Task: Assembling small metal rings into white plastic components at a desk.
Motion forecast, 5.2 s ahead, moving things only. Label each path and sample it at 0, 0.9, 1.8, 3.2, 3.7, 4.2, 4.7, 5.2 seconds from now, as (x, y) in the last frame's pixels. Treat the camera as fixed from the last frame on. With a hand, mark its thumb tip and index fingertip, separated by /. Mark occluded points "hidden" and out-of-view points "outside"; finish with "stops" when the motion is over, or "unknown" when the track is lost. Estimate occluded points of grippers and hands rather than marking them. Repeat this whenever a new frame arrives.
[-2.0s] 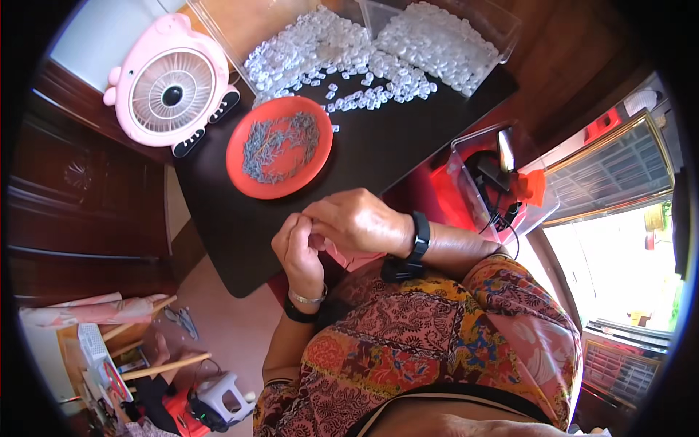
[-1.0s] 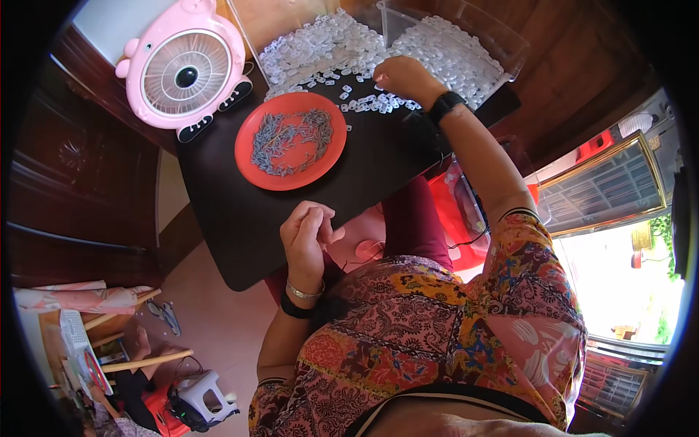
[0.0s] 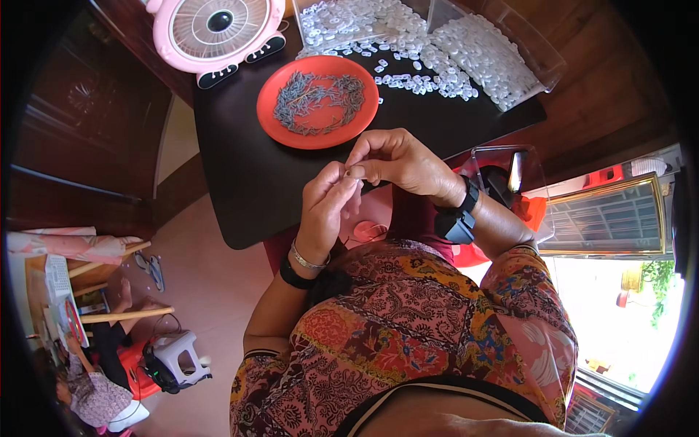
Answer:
small metal spring: hidden hidden hidden (340, 167) (341, 165) (338, 167) (330, 163) (322, 158)
white oval plastic shell: hidden hidden hidden hidden hidden (381, 93) (342, 165) (340, 173)
left hand: (350, 176)/(356, 189) (332, 169)/(338, 180) (339, 173)/(345, 185) (335, 174)/(337, 188) (337, 173)/(338, 187) (334, 175)/(333, 189) (328, 170)/(339, 180) (314, 168)/(326, 178)
right hand: (355, 172)/(352, 170) (331, 106)/(334, 104) (350, 156)/(348, 166) (430, 62)/(429, 64) (407, 68)/(410, 65) (386, 85)/(377, 81) (350, 163)/(338, 158) (346, 173)/(334, 164)

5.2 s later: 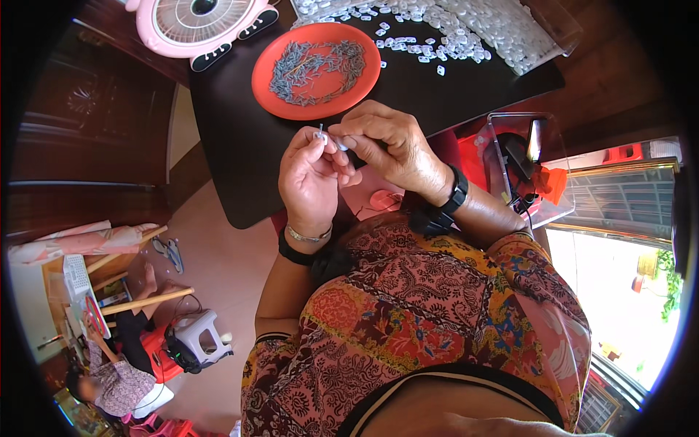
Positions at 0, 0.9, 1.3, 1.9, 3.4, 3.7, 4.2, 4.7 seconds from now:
white plastic two-hole insert: (321, 137) (342, 143) (343, 145) (344, 147) (354, 150) (351, 153) hidden hidden
small metal spring: (321, 128) (344, 136) (345, 137) (347, 140) hidden hidden hidden hidden
white oval plastic shell: (341, 143) (352, 127) (351, 127) (352, 129) (353, 143) (352, 148) (351, 154) (351, 155)
left hand: (313, 139)/(326, 149) (338, 145)/(344, 161) unknown
right hand: (347, 142)/(334, 134) (360, 121)/(351, 119) (358, 122)/(351, 119) (358, 124)/(352, 122) (360, 163)/(346, 140) (352, 167)/(346, 139) (352, 167)/(345, 144) (347, 172)/(344, 150)

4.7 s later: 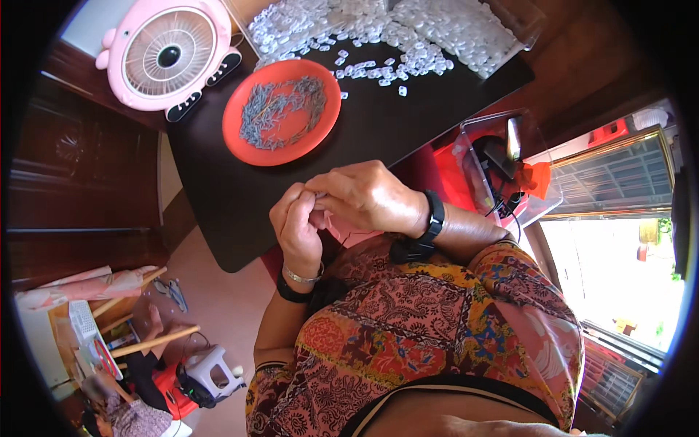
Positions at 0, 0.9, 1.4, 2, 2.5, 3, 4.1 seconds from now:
white oval plastic shell: (321, 190) (320, 194) (322, 195) (350, 150) hidden hidden hidden
left hand: (303, 190)/(324, 198) (305, 194)/(320, 205) (306, 195)/(321, 205) (301, 191)/(319, 203) (295, 182)/(313, 191) (297, 181)/(314, 190) (295, 181)/(303, 189)
right hand: (321, 206)/(314, 187) (322, 208)/(320, 188) (324, 211)/(324, 190) (357, 164)/(357, 137) (437, 9)/(439, 2) (402, 87)/(405, 80) (287, 122)/(283, 116)

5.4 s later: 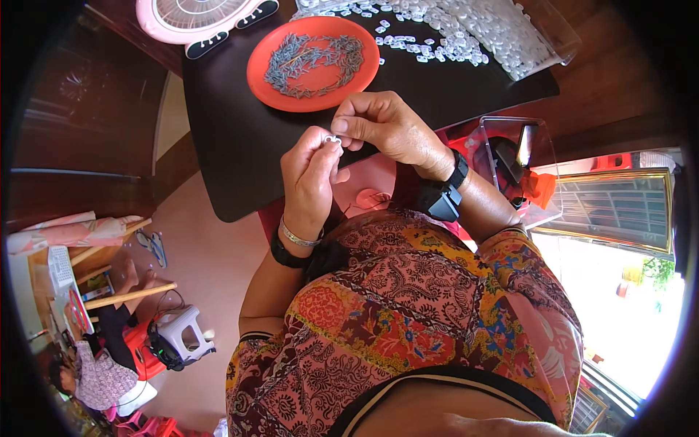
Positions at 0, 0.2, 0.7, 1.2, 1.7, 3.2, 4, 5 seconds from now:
right hand: (336, 124)/(336, 133) (337, 125)/(338, 135) (336, 128)/(341, 137) (339, 128)/(344, 136) (341, 129)/(347, 138) (430, 9)/(422, 0) (411, 27)/(407, 20) (404, 77)/(400, 69)

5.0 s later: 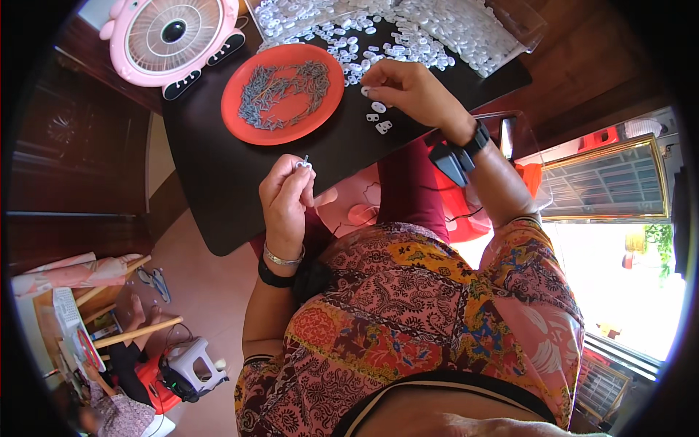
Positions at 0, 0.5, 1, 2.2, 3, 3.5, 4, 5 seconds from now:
white plastic two-hole insert: (305, 165) (315, 164) (317, 165) (325, 170) (326, 169) hidden hidden hidden
small metal spring: (306, 158) (318, 157) (318, 158) (327, 164) hidden hidden hidden hidden
white oval plastic shell: (367, 92) (327, 161) (333, 159) (330, 156) (326, 161) (332, 168) hidden hidden
left hand: (302, 166)/(311, 179) (309, 166)/(320, 177) (312, 166)/(324, 177) (323, 171)/(329, 186) (317, 165)/(330, 175) (316, 162)/(334, 170) (311, 168)/(330, 178) (305, 169)/(323, 177)
right hand: (372, 94)/(366, 86) (340, 161)/(330, 151) (338, 160)/(329, 152) (342, 159)/(335, 152) (334, 178)/(330, 157) (332, 183)/(325, 154) (330, 185)/(327, 167) (393, 92)/(390, 85)

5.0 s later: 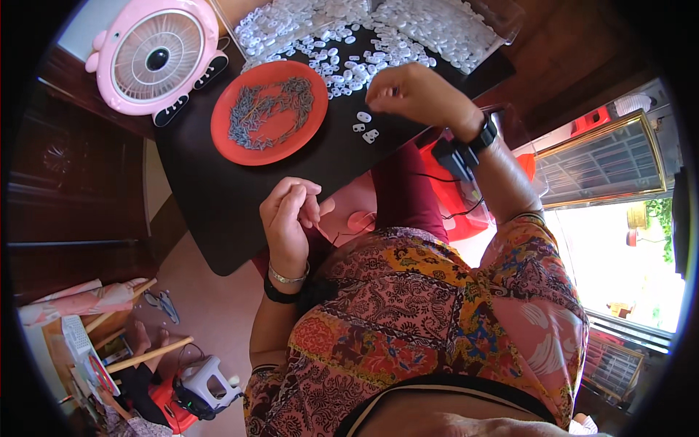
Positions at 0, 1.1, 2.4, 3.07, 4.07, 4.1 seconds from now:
left hand: (298, 186)/(315, 193) (310, 181)/(330, 185) (280, 181)/(292, 186) stops
right hand: (377, 102)/(373, 95) (325, 155)/(316, 151) (297, 109)/(296, 101) (304, 104)/(308, 101) (275, 157)/(278, 161) (277, 160)/(282, 163)

